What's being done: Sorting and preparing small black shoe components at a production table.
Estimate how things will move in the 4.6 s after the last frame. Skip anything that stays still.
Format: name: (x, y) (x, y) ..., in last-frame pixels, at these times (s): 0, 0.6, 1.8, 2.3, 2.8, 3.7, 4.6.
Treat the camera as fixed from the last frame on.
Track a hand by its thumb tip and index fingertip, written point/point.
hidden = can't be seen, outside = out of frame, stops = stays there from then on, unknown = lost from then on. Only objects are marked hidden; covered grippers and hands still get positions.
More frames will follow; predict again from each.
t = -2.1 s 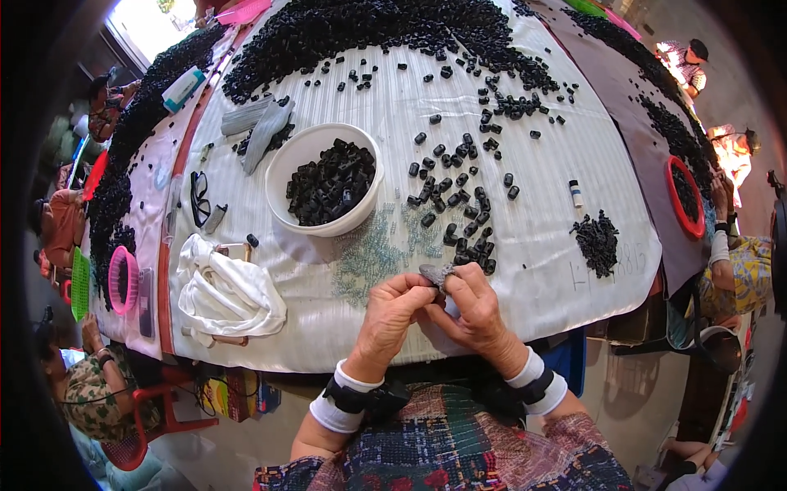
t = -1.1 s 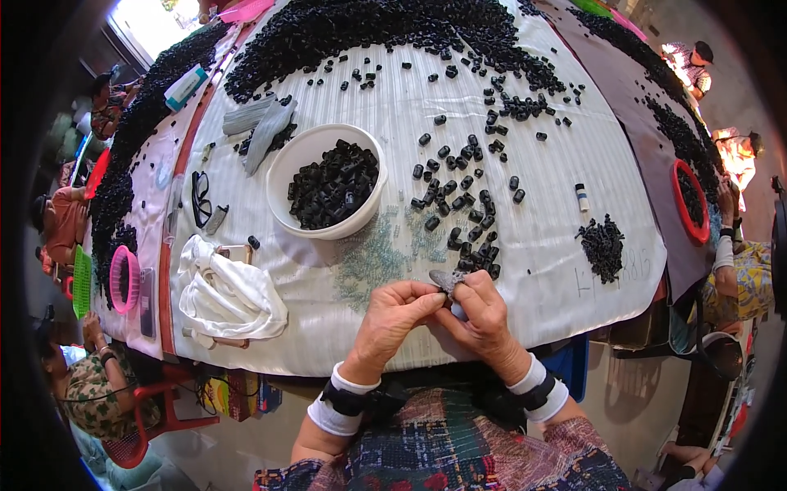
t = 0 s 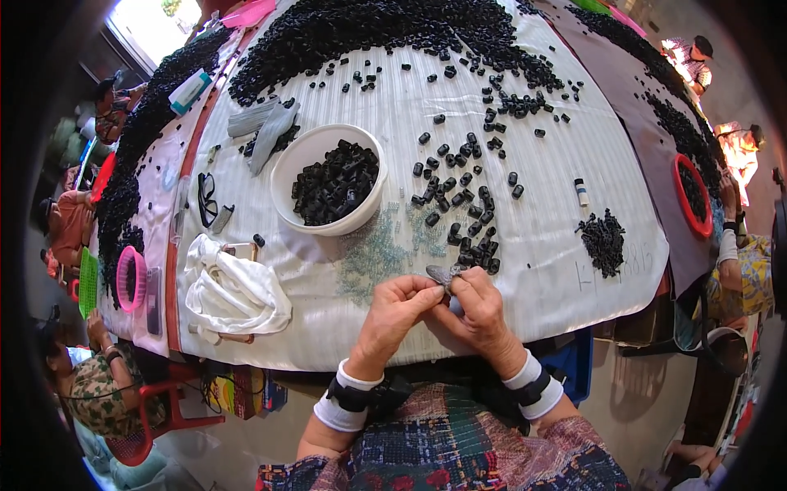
small black plastic shoe component: (445, 295) (446, 288) (351, 202) hidden hidden hidden hidden
left hand: (435, 289)/(441, 290) (431, 283)/(440, 283) (313, 203)/(344, 200) (423, 277)/(437, 271) (428, 285)/(438, 277) (426, 286)/(437, 276) (415, 277)/(421, 257)
right hand: (437, 303)/(450, 286) (440, 297)/(454, 283) (484, 259)/(486, 230) (429, 235)/(420, 211) (471, 224)/(473, 210) (450, 219)/(445, 193) (444, 234)/(444, 211)

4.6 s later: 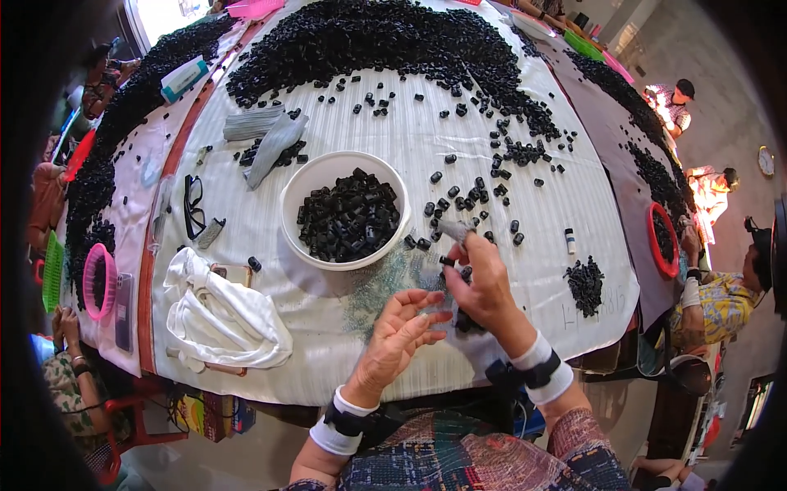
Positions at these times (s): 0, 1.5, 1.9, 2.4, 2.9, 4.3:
small black plastic shoe component: (448, 261) (445, 321) stops
left hand: (425, 316)/(428, 295) (440, 329)/(441, 316) (442, 331)/(442, 317) (440, 331)/(441, 317) (437, 333)/(436, 323) (441, 329)/(441, 317)
right hand: (450, 274)/(455, 253) (462, 321)/(459, 307) (460, 329)/(454, 312) (459, 324)/(460, 310) (479, 305)/(479, 291) (463, 316)/(462, 303)

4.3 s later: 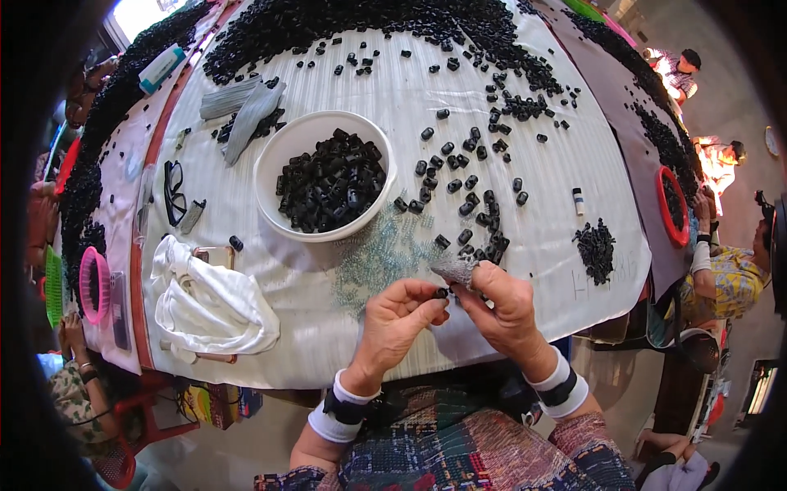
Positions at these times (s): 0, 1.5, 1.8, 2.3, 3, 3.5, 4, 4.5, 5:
right hand: (463, 289)/(461, 275) (454, 296)/(453, 279) (446, 312)/(460, 279) (436, 319)/(450, 295) (443, 310)/(463, 295) (440, 314)/(460, 297) (441, 312)/(458, 299) (459, 300)/(456, 288) (456, 295)/(452, 280)

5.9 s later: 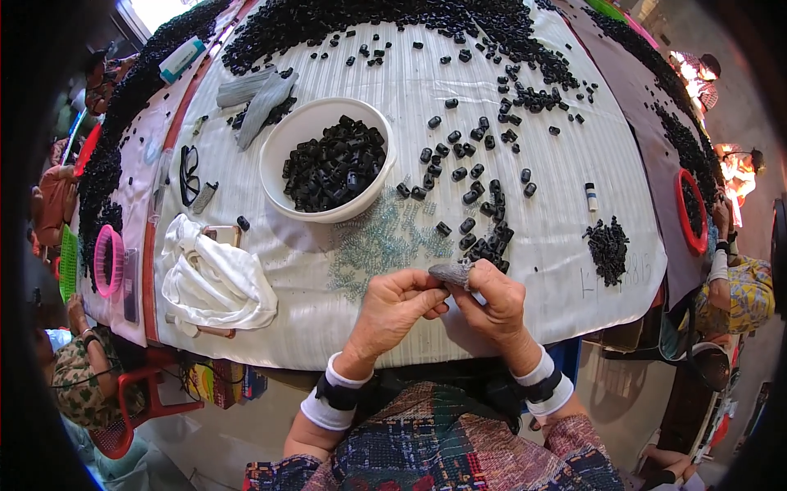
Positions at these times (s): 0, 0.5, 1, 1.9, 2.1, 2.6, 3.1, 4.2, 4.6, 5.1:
small black plastic shoe component: (448, 287) (442, 281) (443, 287) (446, 287) (446, 286) (444, 278) (450, 280) (475, 290) (456, 289) (454, 265)
left hand: (441, 294)/(445, 285) (437, 287)/(440, 280) (437, 289)/(438, 286) (436, 288)/(438, 286) (438, 286)/(441, 284) (433, 283)/(438, 277) (441, 288)/(447, 273) (465, 303)/(466, 285) (444, 291)/(449, 281) (445, 265)/(448, 262)
right hand: (455, 285)/(456, 276) (456, 293)/(454, 271) (434, 303)/(453, 278) (439, 296)/(454, 282) (439, 292)/(454, 277) (447, 293)/(454, 273) (461, 279)/(461, 244) (492, 299)/(500, 291) (448, 316)/(475, 275) (446, 288)/(468, 256)

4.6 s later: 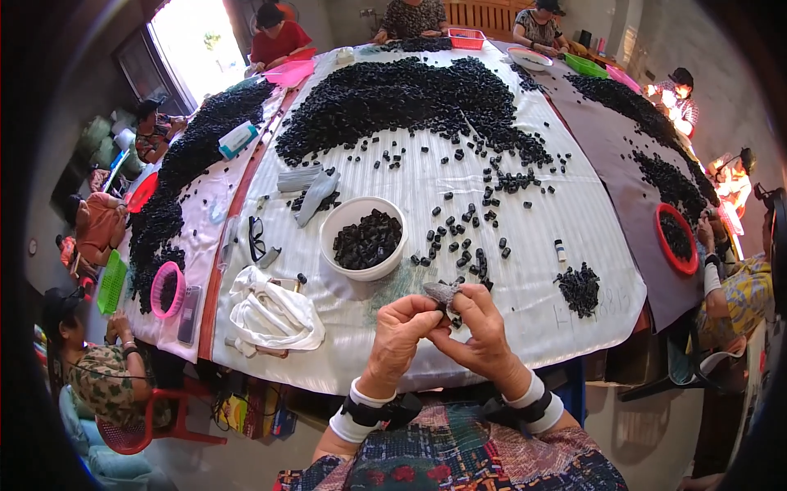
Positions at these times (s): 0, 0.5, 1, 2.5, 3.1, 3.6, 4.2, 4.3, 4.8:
right hand: (437, 327)/(451, 298) (439, 314)/(451, 292) (437, 314)/(450, 291) (455, 297)/(453, 285) (455, 299)/(453, 281) (451, 310)/(457, 277) (442, 320)/(452, 298) (442, 321)/(453, 299) (440, 324)/(451, 308)

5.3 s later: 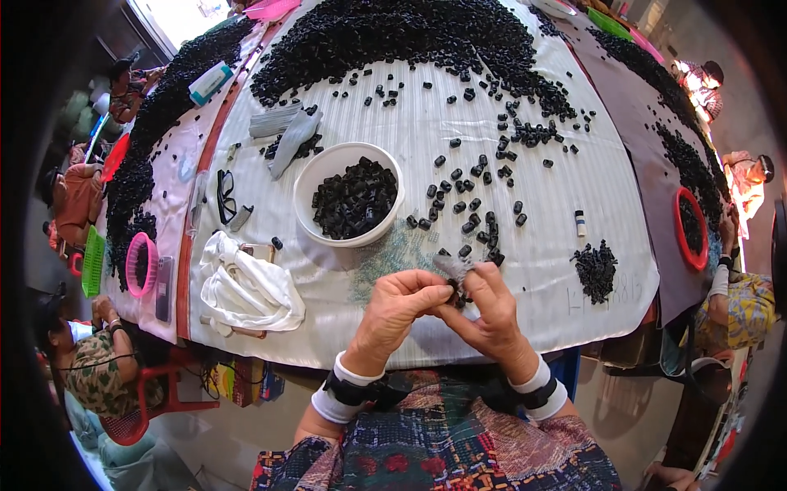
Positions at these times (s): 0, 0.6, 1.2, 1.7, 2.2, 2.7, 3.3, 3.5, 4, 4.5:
small black plastic shoe component: (453, 287) (462, 295) (470, 305) (395, 220) hidden hidden hidden hidden hidden hidden
left hand: (441, 286)/(447, 286) (428, 279)/(445, 286) (458, 305)/(466, 302) (375, 228)/(397, 230) (447, 267)/(447, 261) (443, 268)/(441, 266) (441, 264)/(435, 250) (447, 267)/(447, 253) (456, 268)/(455, 263) (458, 273)/(453, 262)
right hand: (443, 305)/(460, 274) (452, 309)/(471, 290) (460, 313)/(480, 298) (484, 294)/(484, 283) (459, 298)/(468, 248) (439, 302)/(450, 260) (456, 289)/(450, 266) (462, 290)/(448, 269) (452, 294)/(454, 273) (437, 325)/(457, 241)

